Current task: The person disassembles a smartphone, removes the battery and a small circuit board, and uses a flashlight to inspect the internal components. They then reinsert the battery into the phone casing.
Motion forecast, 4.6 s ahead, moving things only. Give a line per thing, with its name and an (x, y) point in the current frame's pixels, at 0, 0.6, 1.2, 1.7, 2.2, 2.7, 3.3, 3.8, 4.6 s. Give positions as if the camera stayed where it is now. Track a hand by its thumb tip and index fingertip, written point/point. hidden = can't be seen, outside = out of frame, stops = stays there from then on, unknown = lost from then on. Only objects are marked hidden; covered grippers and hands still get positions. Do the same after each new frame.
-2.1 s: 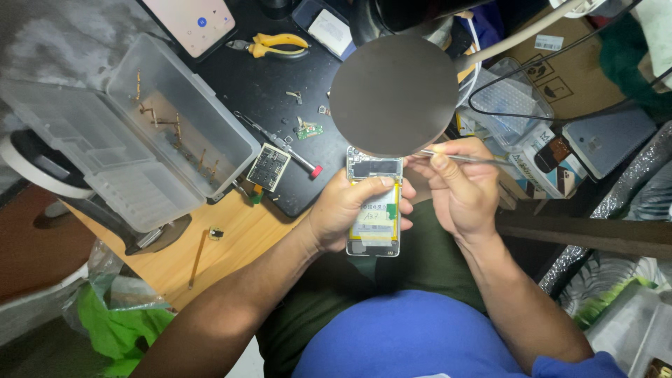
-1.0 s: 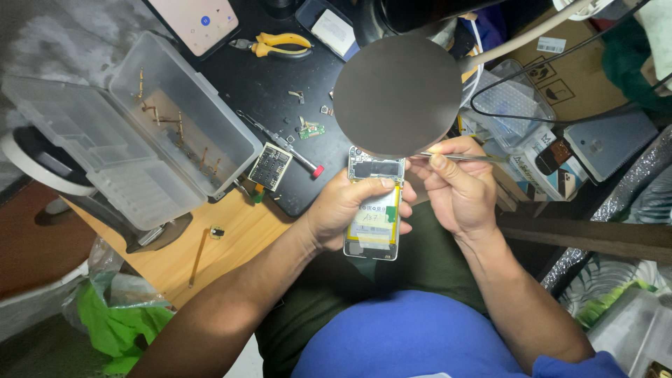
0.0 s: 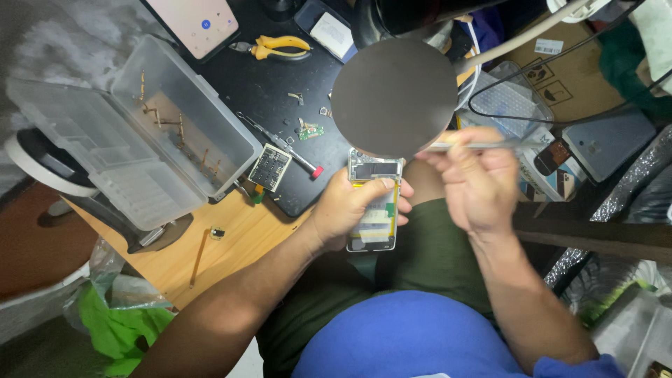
opened smartphone with yellow-edged battery: (374, 202) (373, 205) (376, 206) (375, 203) (374, 204) (373, 202) (371, 200) (381, 195) (402, 159)
metal tweezers: (475, 146) (441, 193) (450, 149) (435, 154) hidden hidden (436, 223) (447, 219) (466, 189)
teal phone motherboard with black shield: (375, 168) (374, 172) (378, 173) (378, 169) (376, 169) (373, 167) (368, 166) (379, 162) (397, 139)
small silver metal bracket: hidden hidden hidden hidden hidden hidden (410, 172) (423, 166) (344, 106)
left hand: (390, 179)/(403, 176) (390, 182)/(401, 180) (393, 186)/(403, 173) (391, 182)/(402, 177) (389, 183)/(401, 174) (386, 177)/(401, 174) (393, 173)/(400, 171) (401, 172)/(408, 169) (391, 155)/(420, 157)
right hand: (461, 146)/(454, 141) (399, 171)/(401, 147) (402, 158)/(400, 153) (401, 155)/(397, 152) (397, 152)/(404, 150) (425, 158)/(430, 155) (435, 192)/(426, 174) (447, 192)/(440, 174) (142, 318)/(112, 297)

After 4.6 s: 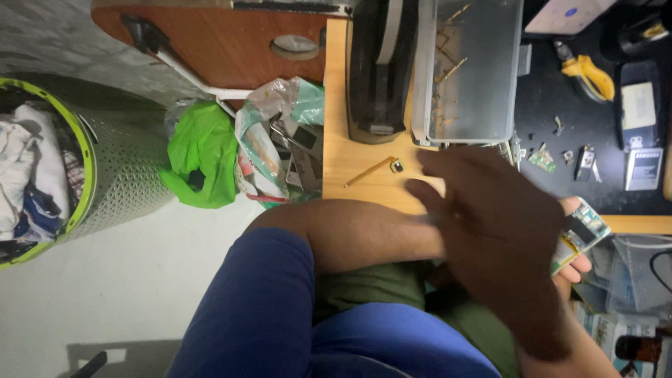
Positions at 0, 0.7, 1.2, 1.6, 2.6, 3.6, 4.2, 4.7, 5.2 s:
opened smartphone with yellow-edged battery: (572, 239) (573, 257) (567, 257) (564, 255) (560, 253) (559, 252) (543, 263) (548, 258) (560, 259)
teal phone motherboard with black shield: (586, 222) (608, 234) (596, 231) (593, 230) (588, 227) (587, 226) (578, 244) (583, 237) (591, 236)
left hand: (574, 229)/(585, 250) (601, 202)/(628, 249) (590, 207)/(617, 249) (588, 209)/(612, 249) (585, 207)/(603, 240) (585, 206)/(604, 239) (582, 218)/(588, 258) (582, 209)/(597, 257) (584, 203)/(617, 250)
right hand: (416, 190)/(424, 159) outside (627, 239)/(624, 258) (631, 235)/(637, 236) (620, 226)/(622, 229) (631, 224)/(622, 224) (615, 175)/(617, 167) (624, 202)/(640, 187) (668, 281)/(649, 275)

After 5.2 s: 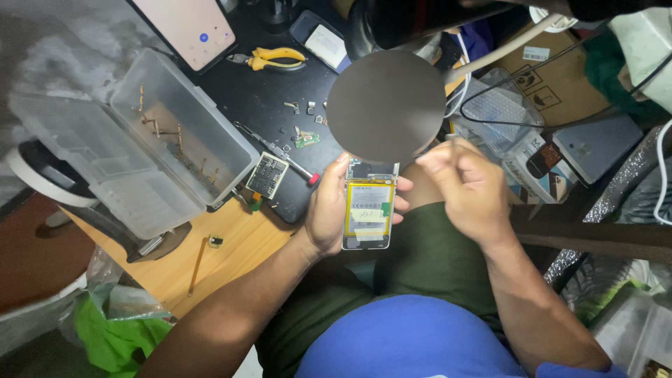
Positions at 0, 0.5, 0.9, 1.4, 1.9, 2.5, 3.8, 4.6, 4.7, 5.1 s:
metal tweezers: hidden hidden hidden hidden hidden (462, 160) (480, 177) (460, 191) stops
left hand: (343, 153)/(397, 162) (345, 154)/(400, 170) (351, 162)/(401, 177) (351, 161)/(403, 179) (345, 155)/(398, 168) (380, 180)/(396, 178) (384, 184)/(389, 163) (383, 185)/(386, 167) stops
right hand: (436, 159)/(425, 163) (401, 167)/(405, 162) (389, 171)/(388, 155) (384, 175)/(399, 166) (401, 154)/(398, 145) (442, 164)/(426, 160) (437, 179)/(437, 173) (419, 192)/(428, 180) stops

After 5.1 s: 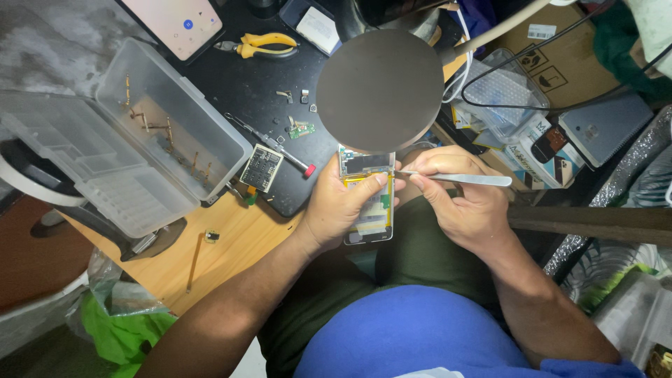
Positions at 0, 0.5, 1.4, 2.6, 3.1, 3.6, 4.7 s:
metal tweezers: (455, 177) (456, 183) (436, 227) (418, 238) (416, 238) (420, 236) hidden
right hand: (414, 177)/(422, 166) (412, 178)/(422, 171) (403, 194)/(401, 189) (398, 205)/(390, 188) (401, 205)/(391, 189) (394, 196)/(392, 186) (389, 154)/(396, 153)

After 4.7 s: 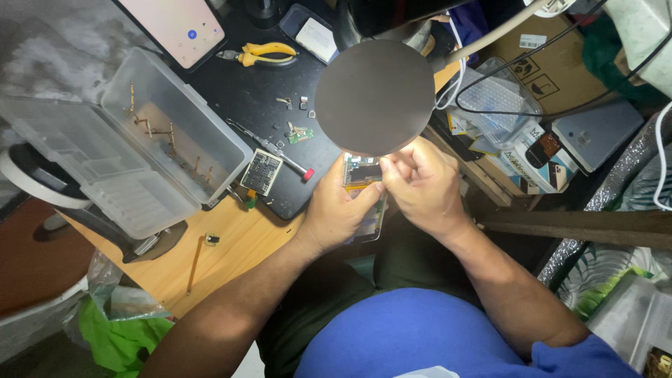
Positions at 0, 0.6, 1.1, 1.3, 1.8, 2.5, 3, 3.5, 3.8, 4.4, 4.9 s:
opened smartphone with yellow-edged battery: (364, 198) (366, 205) (368, 210) (367, 209) (365, 204) (368, 213) (362, 215) (362, 214) (363, 214) (368, 207) (367, 207)
metal tweezers: hidden hidden (473, 126) (464, 145) (466, 170) (421, 208) (412, 221) (398, 223) (401, 228) (434, 198) (417, 207)
teal phone motherboard with black shield: (364, 170) (373, 172) (376, 177) (375, 176) (369, 170) (378, 171) stops
left hand: (381, 184)/(377, 159) (383, 191)/(381, 166) (384, 195)/(389, 167) (385, 194)/(388, 168) (380, 188)/(382, 160) (374, 196)/(390, 157) (324, 149)/(390, 152) (329, 149)/(390, 158) (327, 147)/(396, 155) (320, 150)/(390, 155) (322, 150)/(391, 161)
right hand: (385, 159)/(392, 158) (394, 146)/(384, 139) (459, 134)/(433, 142) (475, 140)/(448, 138) (425, 178)/(426, 166) (382, 197)/(385, 187) (375, 208)/(378, 193) (375, 212)/(367, 198) (381, 219)/(369, 198) (399, 193)/(406, 181) (378, 198)/(386, 185)

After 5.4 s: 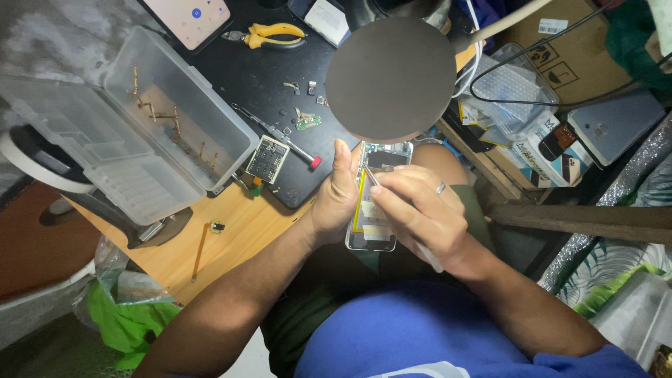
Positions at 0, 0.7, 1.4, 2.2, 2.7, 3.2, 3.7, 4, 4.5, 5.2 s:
opened smartphone with yellow-edged battery: (377, 196) (376, 199) (377, 196) (374, 194) (326, 271) (234, 273) (232, 251) (205, 244) stops
metal tweezers: (405, 220) (401, 187) hidden hidden (423, 169) (417, 166) (401, 149) (387, 148) (370, 147) (343, 151)
teal phone motherboard with black shield: (386, 156) (385, 157) (386, 154) (413, 151) (371, 194) (366, 193) (352, 153) (341, 145) (335, 155) (325, 149)
left hand: (338, 141)/(397, 146) (358, 144)/(401, 158) (354, 140)/(399, 149) (363, 144)/(389, 145) (327, 263)/(309, 213) (268, 286)/(209, 234) (256, 270)/(223, 229) (261, 253)/(246, 226) (320, 174)/(314, 154) (318, 173)/(313, 156)
right hand: (379, 199)/(376, 185) (395, 197)/(399, 179) (407, 162)/(407, 140) (436, 145)/(427, 155) (396, 185)/(385, 190) (393, 189)/(383, 192) (371, 167)/(360, 158) (359, 162)/(357, 155) (348, 168)/(350, 164) (327, 165)/(329, 155)

